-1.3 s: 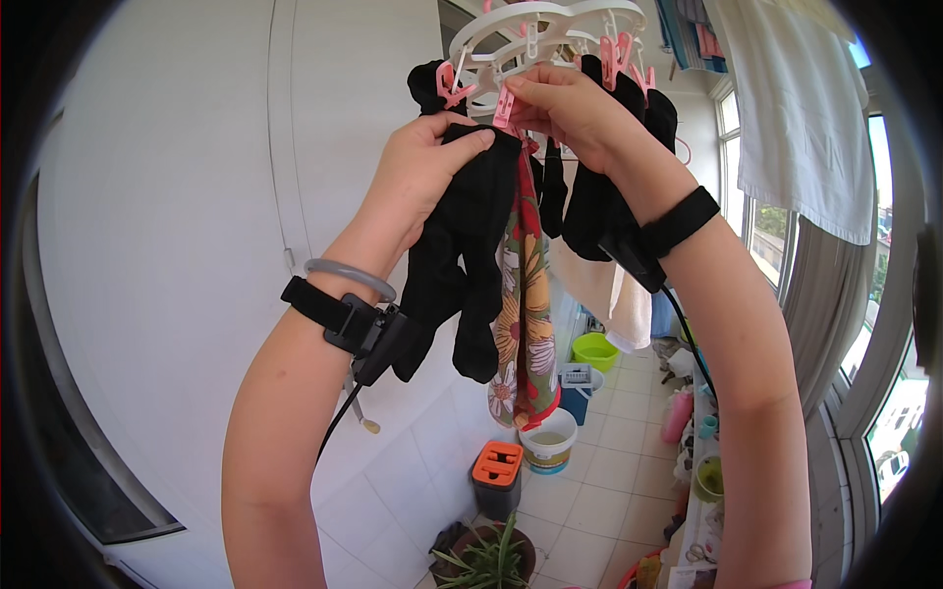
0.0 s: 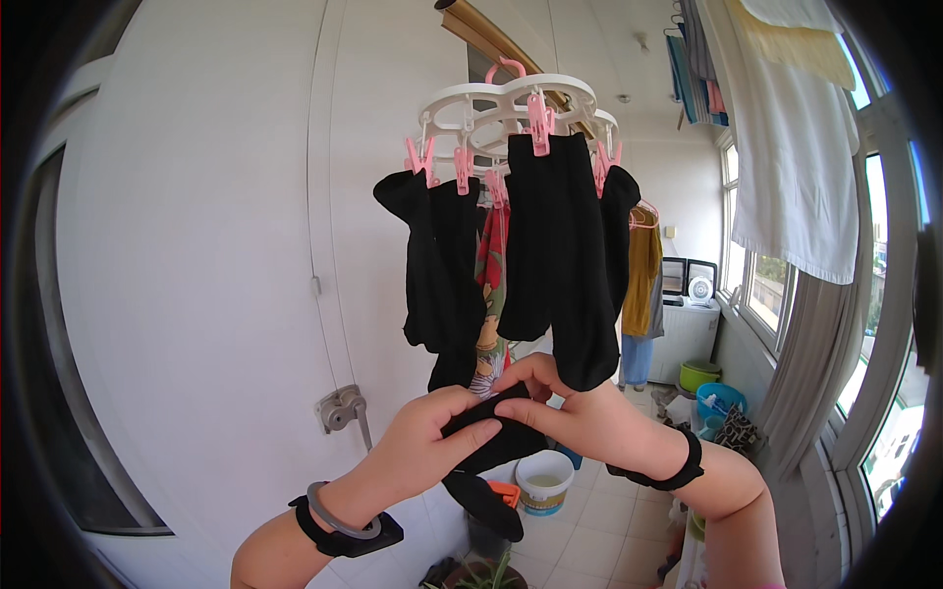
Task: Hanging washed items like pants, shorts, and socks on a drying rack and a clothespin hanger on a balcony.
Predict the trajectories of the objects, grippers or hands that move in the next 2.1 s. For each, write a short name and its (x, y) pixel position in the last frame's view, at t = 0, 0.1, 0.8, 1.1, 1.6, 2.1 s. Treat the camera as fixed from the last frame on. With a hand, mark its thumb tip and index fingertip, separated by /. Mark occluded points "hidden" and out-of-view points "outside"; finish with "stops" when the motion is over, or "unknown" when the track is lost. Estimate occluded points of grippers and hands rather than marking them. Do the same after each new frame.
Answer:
white clothespin hanger with pink clips: (510, 109) (510, 109) (510, 109) (524, 120) (579, 142) (494, 148)
black sock: (489, 454) (446, 460) (419, 363) (500, 415) (487, 375) (465, 348)
black sock: (579, 262) (579, 262) (579, 262) (579, 262) (673, 222) hidden
left hand: (491, 425)/(487, 407) (465, 417)/(464, 415) (404, 302)/(428, 296) (500, 358)/(526, 346) (492, 324)/(518, 316) (441, 225)/(468, 218)
right hand: (505, 411)/(503, 385) (503, 434)/(497, 406) (474, 351)/(461, 257) (562, 297)/(546, 215) (713, 237)/(702, 199) (519, 220)/(491, 197)

